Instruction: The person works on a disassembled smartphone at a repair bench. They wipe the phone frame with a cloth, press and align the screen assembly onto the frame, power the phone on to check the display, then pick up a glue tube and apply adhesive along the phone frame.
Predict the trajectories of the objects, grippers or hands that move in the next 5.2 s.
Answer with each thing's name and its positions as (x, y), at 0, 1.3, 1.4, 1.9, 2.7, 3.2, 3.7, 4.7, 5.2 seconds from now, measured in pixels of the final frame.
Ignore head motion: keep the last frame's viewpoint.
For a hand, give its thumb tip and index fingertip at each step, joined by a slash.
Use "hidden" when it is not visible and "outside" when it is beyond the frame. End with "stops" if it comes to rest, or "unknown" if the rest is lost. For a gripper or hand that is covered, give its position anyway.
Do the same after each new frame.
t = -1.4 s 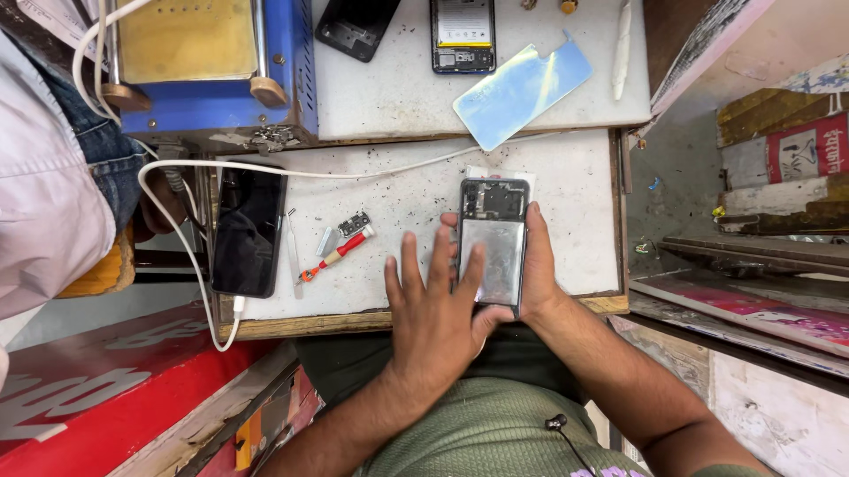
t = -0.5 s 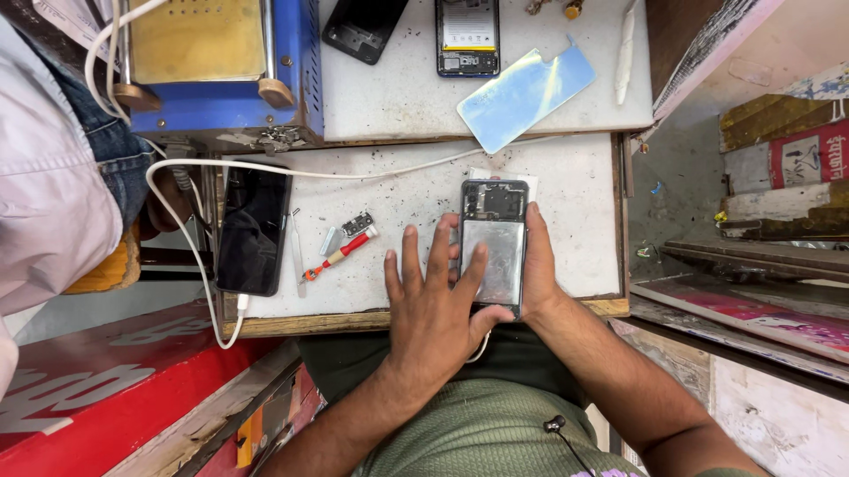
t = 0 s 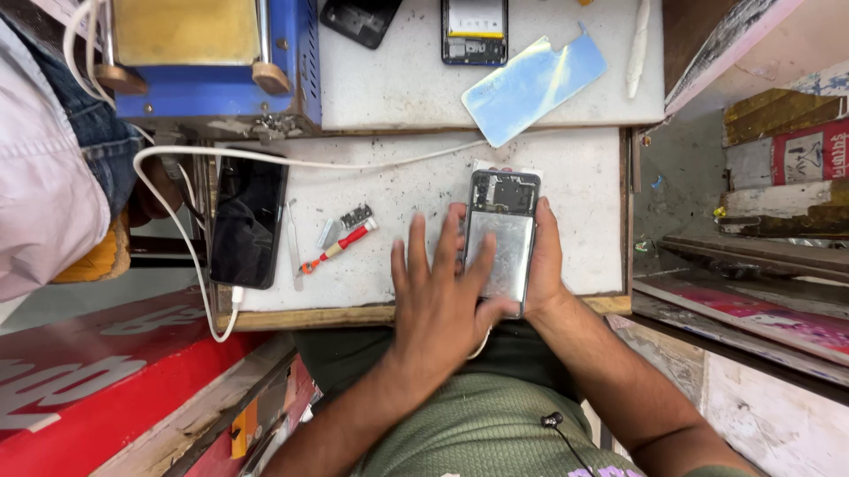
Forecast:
opened smartphone with silver battery: (500, 242) (442, 330) (449, 346) (464, 348) (406, 324) (403, 335) (405, 326) stops
small black camera lens cover: (356, 216) (356, 216) (356, 216) (356, 216) (356, 216) (356, 216) (356, 216) (325, 276) (336, 291)
red precision screwdriver: (338, 246) (338, 246) (338, 246) (338, 246) (338, 246) (338, 246) (271, 280) (264, 287) (264, 287)
left hand: (518, 307)/(487, 233) (463, 359)/(473, 342) outside (446, 350)/(446, 330) (402, 330)/(389, 314) (360, 331)/(338, 314) (271, 300)/(255, 293) (320, 295)/(314, 273) (330, 298)/(324, 288)
right hand: (543, 191)/(470, 183) (511, 268)/(436, 246) (517, 267)/(436, 247) (531, 263)/(428, 259) (473, 342)/(470, 286) (459, 360)/(445, 314) (454, 348)/(439, 325) (516, 315)/(528, 265) (517, 321)/(527, 296)

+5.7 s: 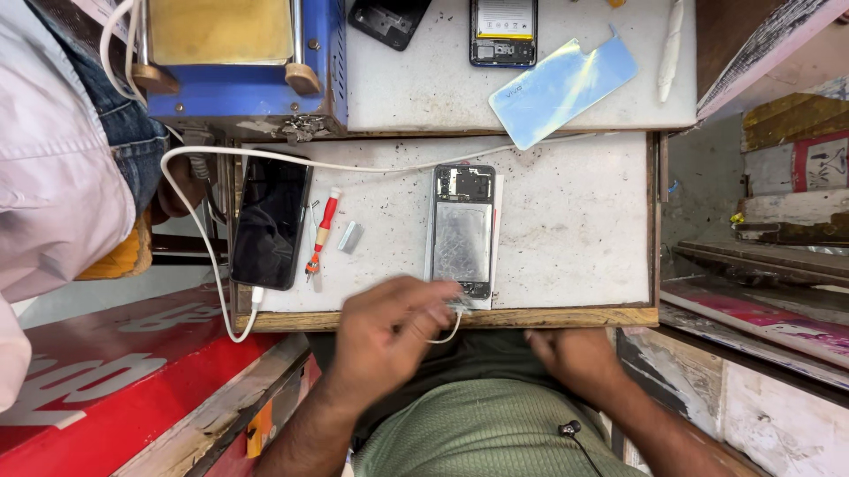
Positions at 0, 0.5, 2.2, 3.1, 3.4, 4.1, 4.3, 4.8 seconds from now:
small black camera lens cover: (452, 303) (577, 443) (461, 342) (444, 227) (449, 222) (345, 300) (342, 292) (376, 310)
floral patterned cloth: hidden hidden outside (670, 185) (665, 221) (621, 232) (633, 226) (687, 138)
gold precision screwdriver: (641, 3) (641, 3) (641, 3) (597, 205) (607, 193) (612, 202) (627, 226) (635, 58)
teal utility knife: hidden hidden hidden (685, 127) (676, 142) (670, 150) (683, 137) (606, 37)
left hand: (439, 305)/(453, 286) (526, 456)/(541, 431) (465, 354)/(461, 322) (448, 238)/(443, 211) (454, 234)/(449, 206) (352, 305)/(336, 283) (354, 301)/(338, 279) (384, 314)/(375, 293)
right hand: (533, 341)/(543, 322) (552, 356)/(528, 332) outside (721, 170)/(699, 194) (743, 190)/(724, 199) (614, 178)/(649, 179) (637, 166)/(648, 172) (719, 74)/(728, 75)

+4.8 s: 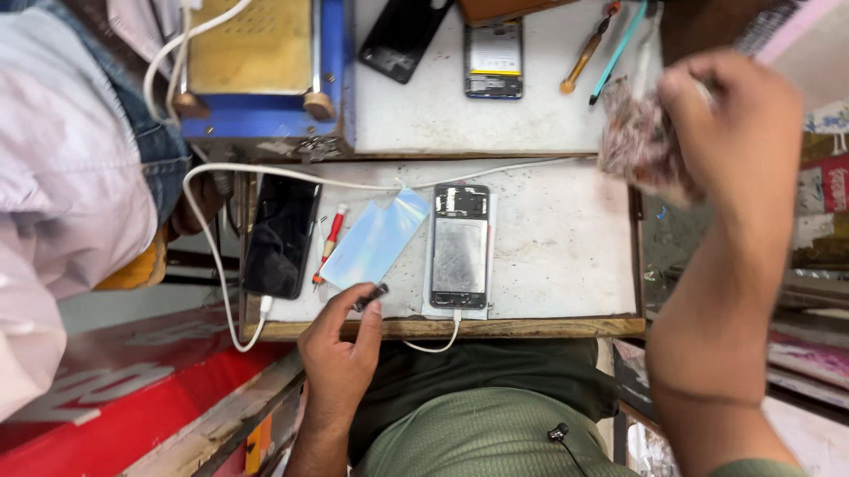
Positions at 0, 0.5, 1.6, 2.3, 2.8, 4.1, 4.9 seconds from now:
small black camera lens cover: (370, 295) (481, 292) hidden (485, 288) (501, 269) (507, 280) (587, 264)
floral patterned cloth: (643, 143) (517, 257) (509, 250) (512, 252) (491, 266) (499, 279) (556, 240)
left hand: (377, 304)/(369, 284) (471, 301)/(473, 280) (475, 307)/(485, 290) (488, 303)/(473, 263) (468, 294)/(468, 276) (493, 292)/(494, 274) (525, 296)/(530, 243)
right hand: (665, 88)/(674, 90) (504, 306)/(506, 280) (501, 302)/(506, 288) (502, 294)/(496, 286) (512, 279)/(507, 273) (508, 303)/(527, 271) (565, 275)/(586, 254)

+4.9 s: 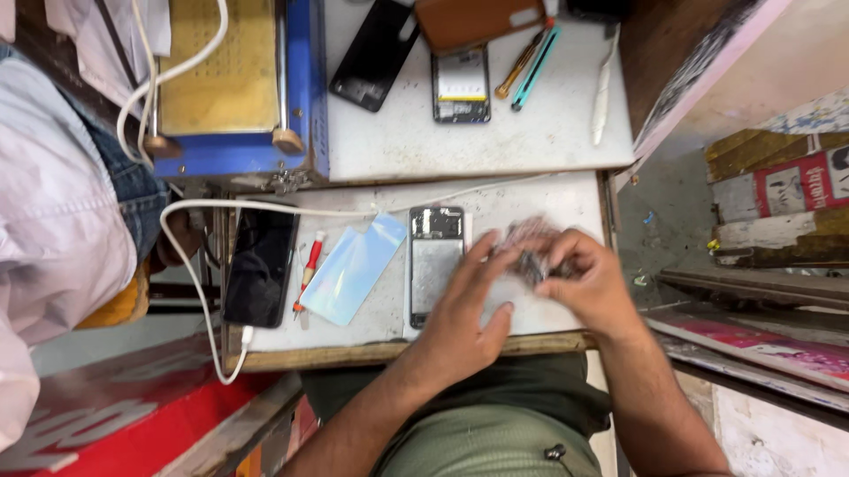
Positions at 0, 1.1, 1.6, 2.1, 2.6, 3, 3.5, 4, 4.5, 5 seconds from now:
opened smartphone with silver battery: (436, 265) (467, 271) (450, 269) (444, 292) (444, 292) (444, 292) (445, 282) (445, 284) (448, 282) (456, 277)
small black camera lens cover: (560, 270) (469, 230) (480, 221) (437, 273) (435, 275) (438, 275) (438, 246) (435, 238) (431, 241) (482, 259)
floral patterned cloth: (527, 248) (594, 103) stops
flat white packaging box: (407, 278) (407, 278) (407, 278) (407, 278) (407, 278) (407, 278) (407, 278) (407, 278) (407, 278) (451, 246)
left hand: (501, 305)/(501, 252) (469, 333)/(462, 296) (465, 325)/(442, 284) (438, 286)/(424, 246) (434, 281)/(424, 261) (437, 282)/(428, 257) (437, 250)/(424, 234) (431, 259)/(429, 241) (444, 286)/(431, 247) (453, 319)/(462, 265)
right hand: (539, 282)/(558, 260) (462, 255)/(469, 208) (470, 247)/(489, 195) (445, 287)/(437, 249) (444, 288)/(442, 256) (450, 281)/(443, 260) (461, 244)/(460, 217) (456, 267)/(446, 224) (454, 251)/(440, 227) (494, 212)/(487, 207)

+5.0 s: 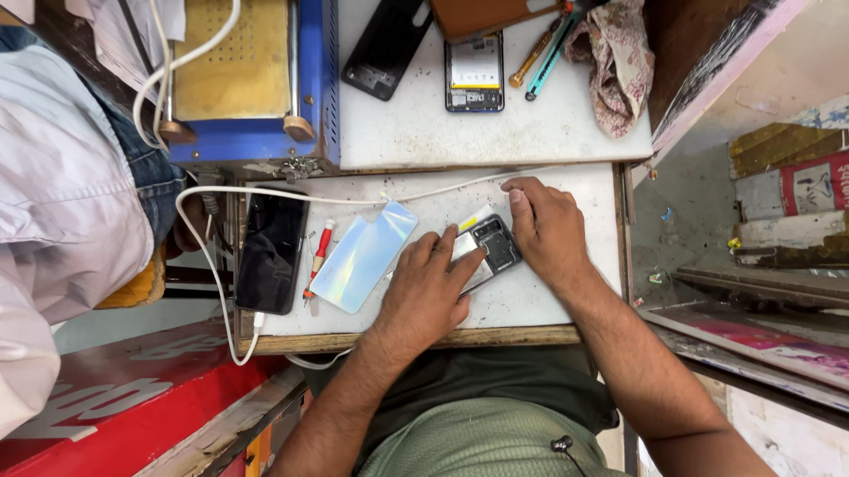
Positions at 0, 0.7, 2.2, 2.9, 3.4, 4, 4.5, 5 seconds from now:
opened smartphone with silver battery: (472, 257) (465, 267) (463, 264) (463, 261) (466, 258) (445, 264) (458, 268) (459, 265)
light blue phone back cover: (363, 257) (363, 257) (361, 253) (376, 232) (430, 191) stops
small silver blade: hidden hidden hidden hidden hidden (343, 265) (377, 261) hidden
flat white packaging box: (467, 224) (458, 239) (467, 294) (421, 303) (421, 303) (417, 235) (457, 235) (457, 235)
left hand: (468, 299)/(478, 245) (457, 311)/(452, 259) (363, 291)/(353, 275) (369, 265)/(367, 236) (406, 250)/(412, 219) (332, 284)/(319, 274) (374, 271)/(372, 256) (393, 258)/(389, 240)
right hand: (512, 192)/(505, 187) (497, 214)/(498, 204) (515, 226)/(508, 213) (444, 326)/(428, 292) (437, 317)/(424, 279) (434, 304)/(426, 252) outside (426, 341)/(411, 302)

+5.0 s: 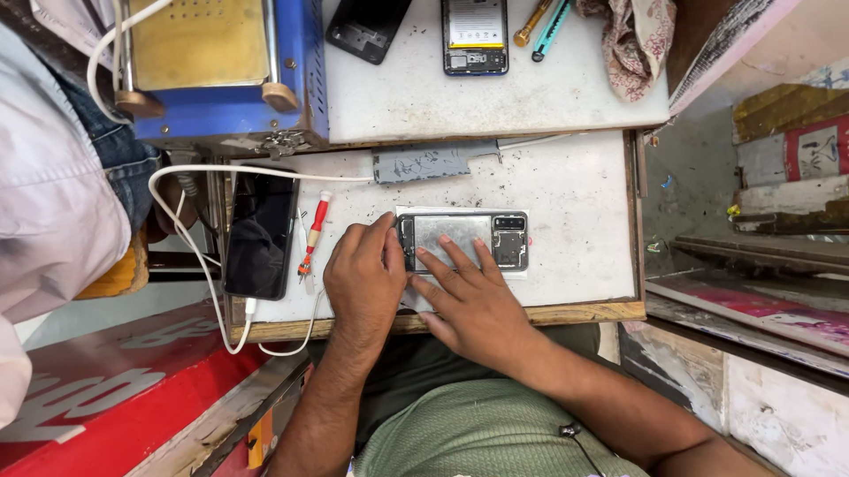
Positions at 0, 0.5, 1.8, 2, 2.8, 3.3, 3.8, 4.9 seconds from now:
small silver blade: hidden hidden hidden (399, 208) hidden hidden (364, 241) hidden
left hand: (392, 235)/(388, 216) (393, 230)/(396, 211) (393, 215)/(395, 203) (394, 215)/(393, 204) (407, 220)/(404, 207) (407, 220)/(402, 209) (373, 248)/(366, 233) (389, 266)/(404, 250)
right hand: (429, 319)/(413, 280) (424, 318)/(412, 280) (424, 312)/(412, 272) (425, 312)/(413, 272) (423, 311)/(417, 274) (425, 313)/(419, 276) (430, 309)/(419, 276) (505, 281)/(510, 213)

